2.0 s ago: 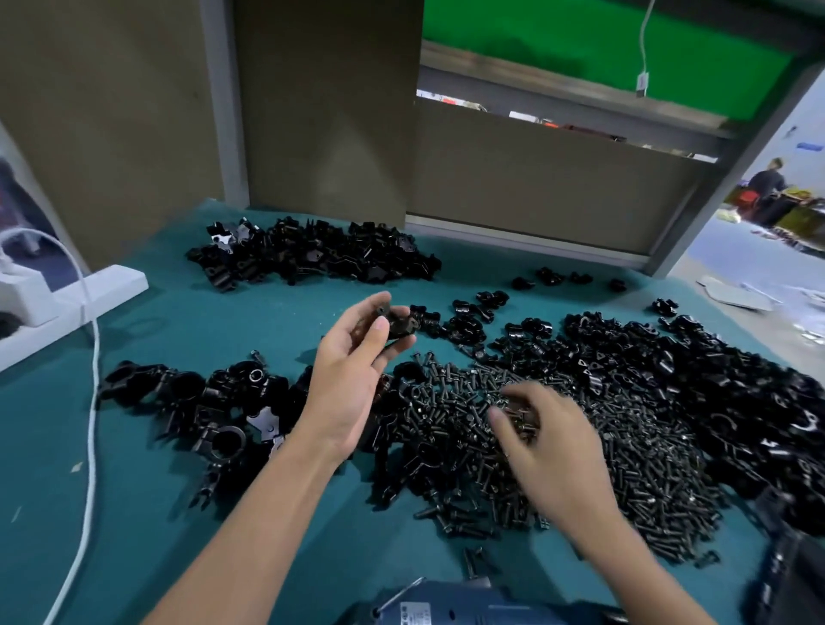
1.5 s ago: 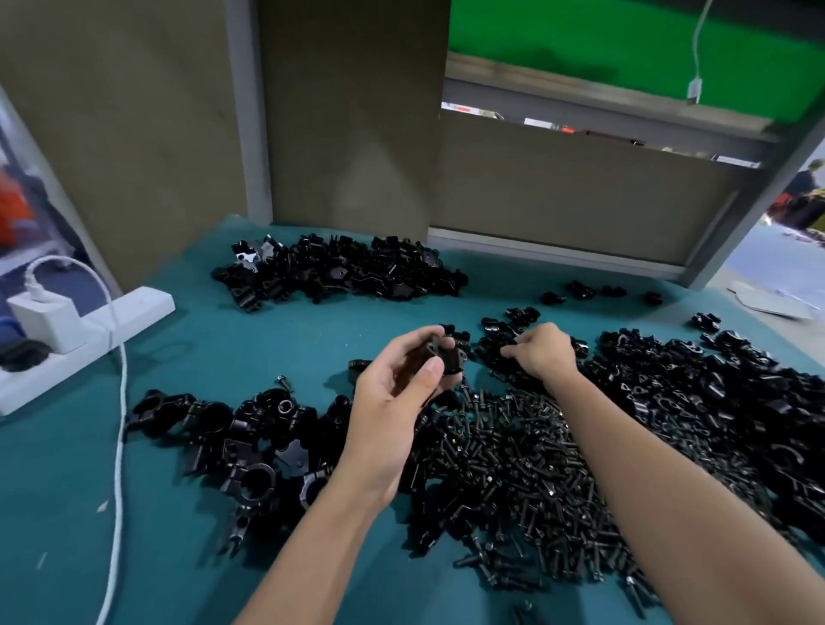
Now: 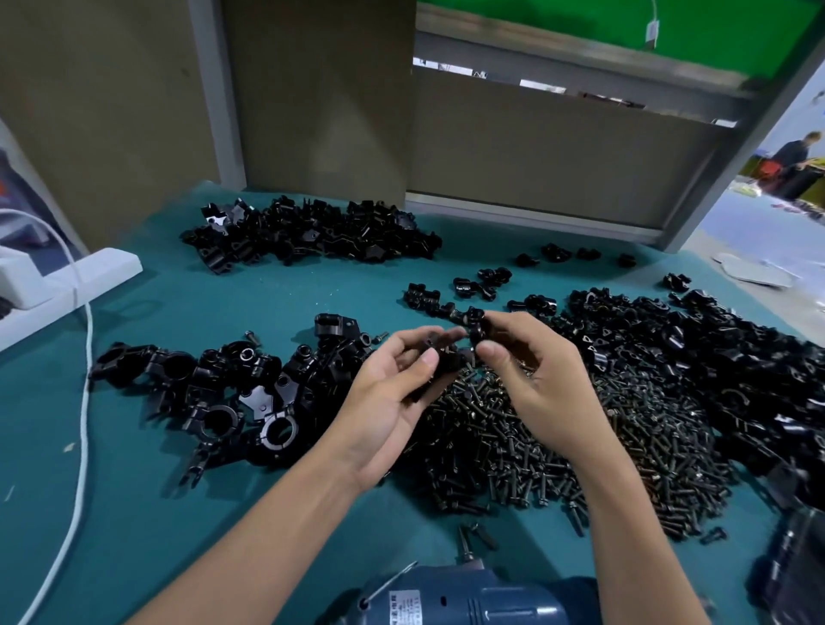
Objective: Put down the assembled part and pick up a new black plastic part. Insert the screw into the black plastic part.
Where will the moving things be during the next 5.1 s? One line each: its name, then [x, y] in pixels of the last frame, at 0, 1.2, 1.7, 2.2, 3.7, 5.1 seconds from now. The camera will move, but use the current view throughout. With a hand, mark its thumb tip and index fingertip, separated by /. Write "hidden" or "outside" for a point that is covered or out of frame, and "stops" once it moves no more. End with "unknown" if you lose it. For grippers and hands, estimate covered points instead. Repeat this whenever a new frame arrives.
black plastic clamp body: [438, 362] [418, 348] [433, 361] [436, 359] [438, 365] [421, 349]
small black clamp cap: [474, 327] [428, 331] [441, 344] [444, 343] [446, 351] [432, 331]
left hand: [434, 354]/[443, 333] [412, 340]/[416, 330] [429, 352]/[433, 344] [432, 353]/[435, 346] [439, 358]/[439, 345] [413, 334]/[424, 327]
right hand: [479, 345]/[470, 313] [627, 364]/[599, 354] [615, 390]/[583, 372] [597, 382]/[590, 383] [493, 335]/[489, 313] [478, 357]/[470, 311]

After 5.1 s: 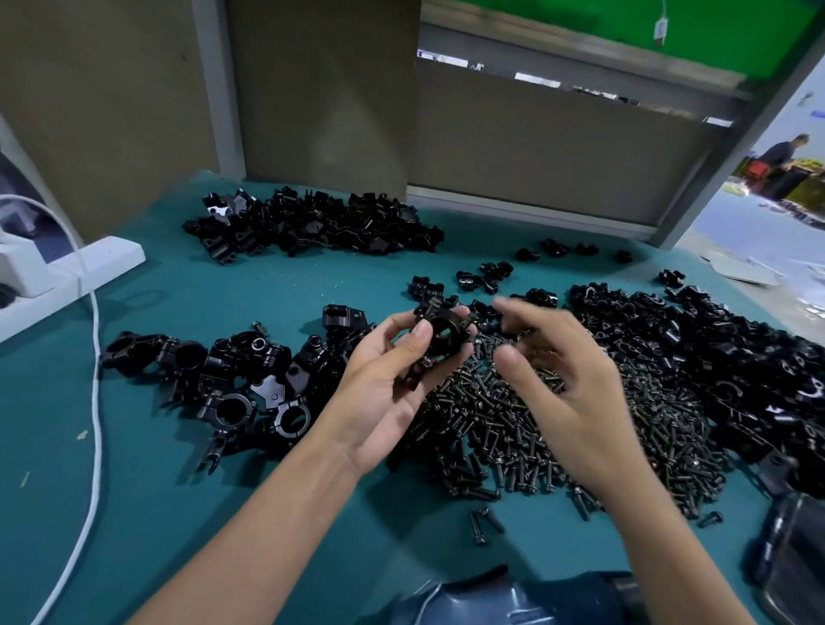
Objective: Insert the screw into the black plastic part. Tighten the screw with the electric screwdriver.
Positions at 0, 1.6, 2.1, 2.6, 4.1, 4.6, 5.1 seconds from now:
blue electric screwdriver: [522, 603] hidden [676, 272] [670, 270] [616, 237] [611, 244] hidden
black plastic clamp body: [436, 339] [433, 364] [437, 372] [438, 377] [425, 367] [428, 370] hidden
small black clamp cap: [447, 322] [443, 351] [446, 360] [448, 365] [432, 356] [434, 360] hidden
left hand: [429, 325]/[438, 318] [473, 396]/[464, 343] [476, 408]/[467, 352] [470, 414]/[465, 364] [460, 393]/[456, 355] [465, 398]/[457, 358] unknown

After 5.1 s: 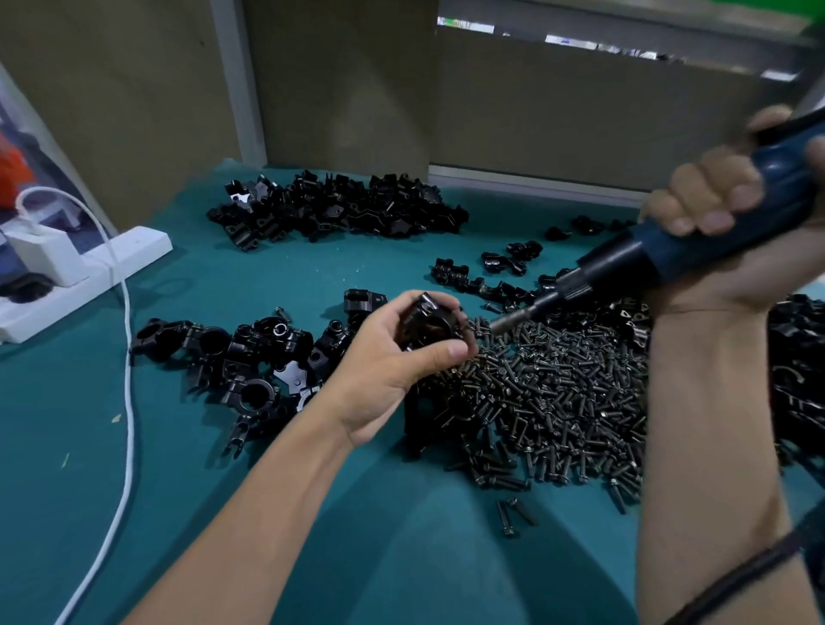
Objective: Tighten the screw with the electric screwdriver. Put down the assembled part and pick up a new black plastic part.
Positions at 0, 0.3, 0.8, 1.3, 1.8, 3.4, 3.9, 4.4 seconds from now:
blue electric screwdriver: hidden hidden hidden [688, 211] [686, 211] hidden [488, 481] hidden
black plastic clamp body: hidden hidden hidden [436, 335] [437, 339] [433, 334] [323, 297] hidden

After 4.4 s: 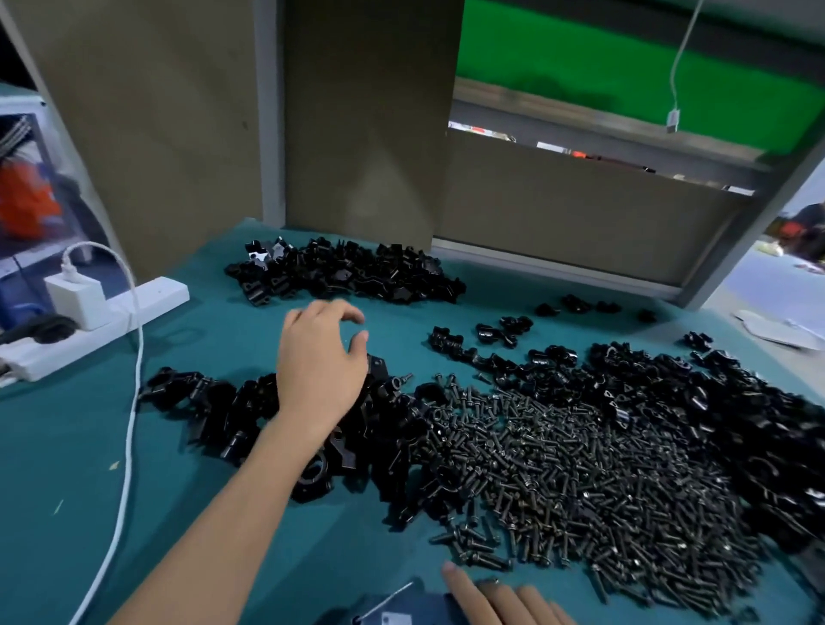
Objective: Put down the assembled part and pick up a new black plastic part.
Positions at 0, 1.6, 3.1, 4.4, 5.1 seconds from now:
black plastic clamp body: hidden hidden [496, 426] [469, 385] [441, 363]
small black clamp cap: hidden [579, 304] hidden [485, 371] [451, 357]

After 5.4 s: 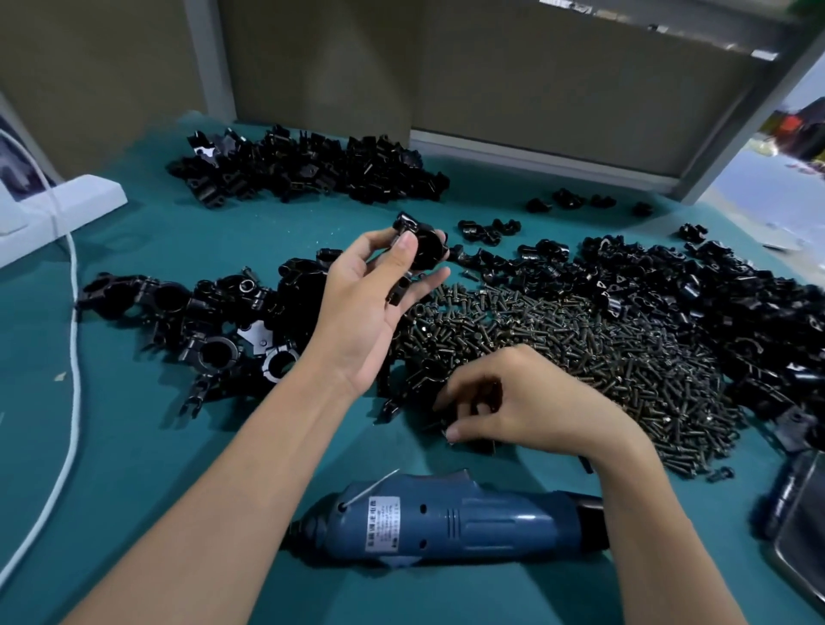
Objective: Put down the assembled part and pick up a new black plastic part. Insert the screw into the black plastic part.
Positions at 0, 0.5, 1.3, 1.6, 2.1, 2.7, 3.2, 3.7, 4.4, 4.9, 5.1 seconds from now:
black plastic clamp body: [418, 247] [422, 249] [430, 254] [430, 255] [462, 285] [473, 306] [434, 258] [437, 260] [472, 297] stops
small black clamp cap: [427, 235] [431, 238] [439, 244] [438, 245] [474, 276] [480, 294] [444, 246] [447, 250] [485, 286] [489, 286] [492, 286]
dark metal screw: hidden hidden [494, 442] [495, 435] [505, 279] [467, 252] [436, 229] [439, 233] hidden hidden hidden
dark metal screw: hidden hidden hidden hidden hidden hidden [469, 444] [481, 423] [511, 289] [516, 284] [517, 286]
left hand: [407, 244]/[418, 243] [414, 247]/[421, 244] [422, 250]/[427, 250] [423, 250]/[428, 252] [461, 285]/[458, 273] [483, 308]/[486, 294] [424, 249]/[429, 250] [428, 254]/[434, 252] [465, 287]/[469, 285] [467, 285]/[480, 284] [467, 284]/[482, 285]
right hand: [441, 435]/[434, 414] [470, 375]/[450, 371] [490, 481]/[506, 420] [501, 453]/[505, 433] [518, 287]/[516, 257] [494, 291]/[495, 245] [475, 443]/[488, 423] [487, 428]/[471, 417] [505, 301]/[515, 285] [511, 294]/[526, 271] [518, 291]/[532, 266]

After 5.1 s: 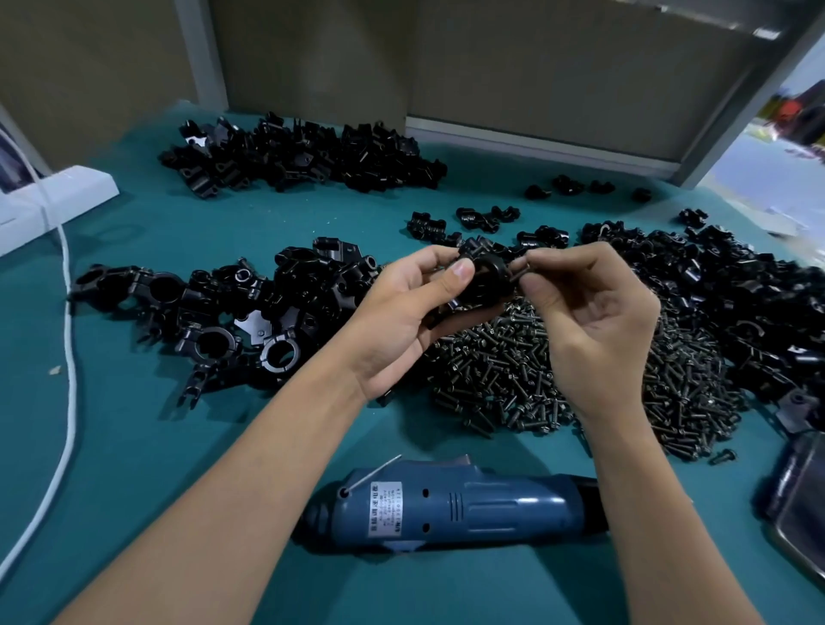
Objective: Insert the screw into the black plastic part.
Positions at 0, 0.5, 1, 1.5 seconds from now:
black plastic clamp body: [480, 282] [480, 277] [461, 258] [461, 263]
small black clamp cap: [494, 271] [493, 263] [472, 246] [472, 251]
left hand: [469, 269]/[483, 270] [467, 272]/[475, 268] [449, 252]/[456, 251] [449, 259]/[459, 258]
right hand: [521, 276]/[535, 249] [541, 277]/[527, 260] [513, 443]/[511, 421] [528, 365]/[524, 361]

